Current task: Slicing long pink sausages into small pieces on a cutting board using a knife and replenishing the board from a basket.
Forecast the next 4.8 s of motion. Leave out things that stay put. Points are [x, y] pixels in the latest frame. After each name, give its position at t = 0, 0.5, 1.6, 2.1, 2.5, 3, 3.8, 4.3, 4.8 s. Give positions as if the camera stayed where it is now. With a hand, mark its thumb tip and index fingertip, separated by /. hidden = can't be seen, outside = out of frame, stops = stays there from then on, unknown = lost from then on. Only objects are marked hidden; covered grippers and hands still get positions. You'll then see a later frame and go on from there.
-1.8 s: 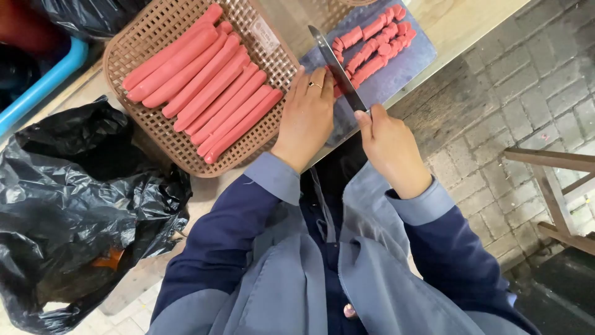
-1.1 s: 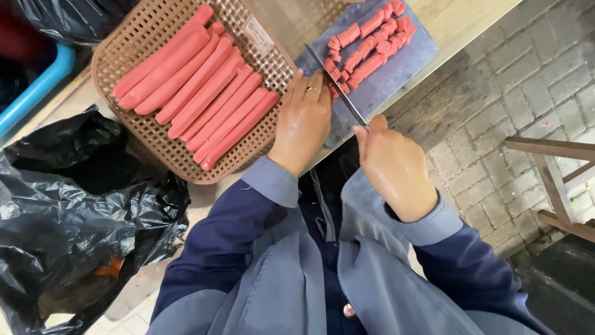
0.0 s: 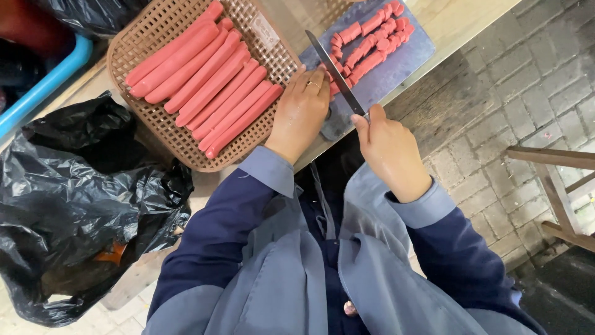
kitchen knife: [346, 89] [359, 91] [352, 97] [355, 92] [362, 98] [362, 97] [360, 103] stops
left hand: [333, 94]/[326, 74] [341, 93]/[333, 76] [319, 88]/[313, 69] [334, 97]/[316, 73] [344, 93]/[316, 64] [337, 105]/[317, 70] [343, 102]/[317, 68] [344, 96]/[316, 72] [321, 88]/[315, 78]
right hand: [354, 117]/[372, 127] [370, 123]/[386, 136] [367, 131]/[384, 138] [371, 129]/[388, 138] [378, 134]/[394, 144] stops

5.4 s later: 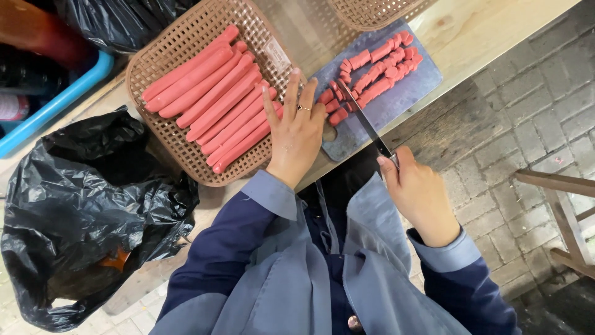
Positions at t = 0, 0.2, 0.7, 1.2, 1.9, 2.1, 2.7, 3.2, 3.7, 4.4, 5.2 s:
kitchen knife: [369, 128] [369, 128] [367, 132] [363, 137] [359, 136] [353, 131] [348, 131] [359, 113] [370, 122] [368, 126] [353, 113]
left hand: [327, 108]/[317, 115] [329, 107]/[318, 114] [344, 114]/[332, 109] [337, 120]/[323, 99] [334, 121]/[323, 97] [332, 120]/[323, 96] [333, 117]/[322, 94] [345, 112]/[332, 89] [348, 113]/[336, 87] [343, 110]/[337, 90] [344, 105]/[335, 91]
right hand: [379, 161]/[398, 171] [380, 159]/[399, 170] [378, 165]/[396, 172] [375, 170]/[393, 180] [367, 166]/[390, 179] [359, 160]/[383, 172] [350, 153]/[374, 158] [363, 141]/[384, 142] [382, 157]/[388, 164] [382, 154]/[399, 172] [360, 140]/[381, 148]

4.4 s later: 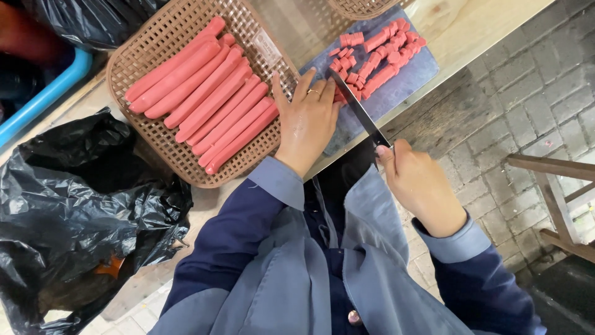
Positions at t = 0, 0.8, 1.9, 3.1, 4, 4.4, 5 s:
kitchen knife: [363, 118] [348, 105] [382, 99] [366, 146] [366, 149] [367, 153] [364, 144]
right hand: [379, 147]/[396, 164] [356, 133]/[377, 140] [395, 132]/[410, 148] [380, 178]/[390, 184] [379, 183]/[395, 185] [373, 184]/[395, 190] [370, 173]/[392, 180]

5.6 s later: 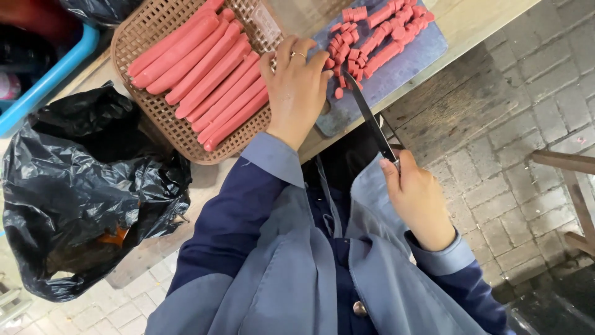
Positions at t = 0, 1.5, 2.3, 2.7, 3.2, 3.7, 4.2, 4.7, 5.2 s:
kitchen knife: [373, 127] [369, 142] [365, 133] [371, 122] [417, 126] [411, 106] [441, 144] [453, 14] outside
blue-purple cutting board: [375, 58] [375, 58] [375, 58] [375, 58] [372, 62] [354, 79] [367, 116] outside outside
sliced pink sausage pieces: [377, 39] [376, 42] [376, 42] [376, 42] [376, 45] [355, 64] [370, 100] outside outside
left hand: [325, 73]/[323, 61] [340, 97]/[334, 97] [335, 100]/[330, 105] [342, 86]/[334, 91] [334, 142]/[320, 121] [349, 174]/[344, 156] [342, 173]/[342, 159] [315, 52]/[313, 46] outside
right hand: [384, 164]/[396, 160] [382, 176]/[396, 179] [377, 163]/[398, 170] [381, 160]/[393, 163] [418, 157]/[414, 169] [364, 140]/[380, 144] [386, 177]/[404, 184] [440, 92]/[448, 76] outside

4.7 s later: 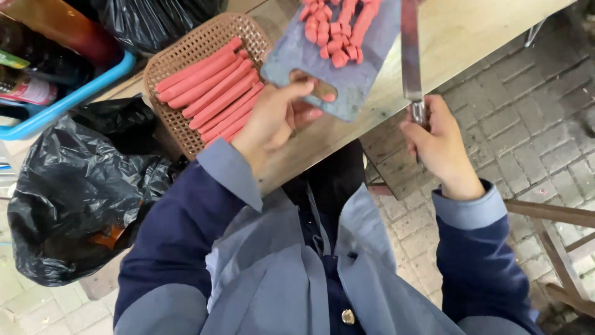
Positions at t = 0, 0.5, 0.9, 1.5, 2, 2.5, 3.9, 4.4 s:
kitchen knife: [412, 70] outside outside outside outside [429, 37] [340, 93] [340, 93]
blue-purple cutting board: [337, 42] outside outside outside [364, 104] [345, 74] stops
sliced pink sausage pieces: [339, 23] outside outside outside stops
left hand: [317, 83]/[315, 81] [293, 9]/[292, 5] outside outside [338, 117]/[335, 113] [294, 119]/[297, 98] [261, 113]/[254, 98] [255, 115]/[250, 113]
right hand: [407, 124]/[412, 113] [354, 22]/[354, 7] [367, 6]/outside outside [444, 14]/[443, 26] [423, 77]/[424, 89] [356, 110]/[368, 84] [354, 113]/[365, 84]

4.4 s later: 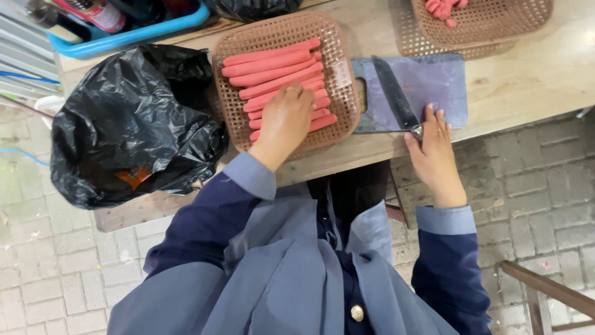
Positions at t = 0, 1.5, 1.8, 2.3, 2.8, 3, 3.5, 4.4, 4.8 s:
kitchen knife: [402, 108] [402, 108] [402, 108] [402, 108] [402, 108] [402, 108] [402, 108] [489, 89] [503, 124]
bunch of three long pink sausages: [294, 119] [294, 119] [294, 119] [297, 127] [293, 122] [289, 125] [283, 126] [400, 100] [407, 95]
left hand: [310, 106]/[305, 102] [244, 133]/[245, 114] [307, 132]/[301, 113] [308, 144]/[289, 119] [305, 138]/[290, 110] [303, 136]/[285, 115] [294, 137]/[282, 119] [400, 106]/[402, 97] [406, 109]/[437, 93]
right hand: [407, 135]/[427, 110] [410, 136]/[432, 109] [408, 135]/[426, 112] [409, 134]/[422, 122] [409, 138]/[420, 130] [409, 146]/[421, 138] [411, 149]/[422, 143] [471, 116]/[481, 100] [481, 156]/[488, 161]

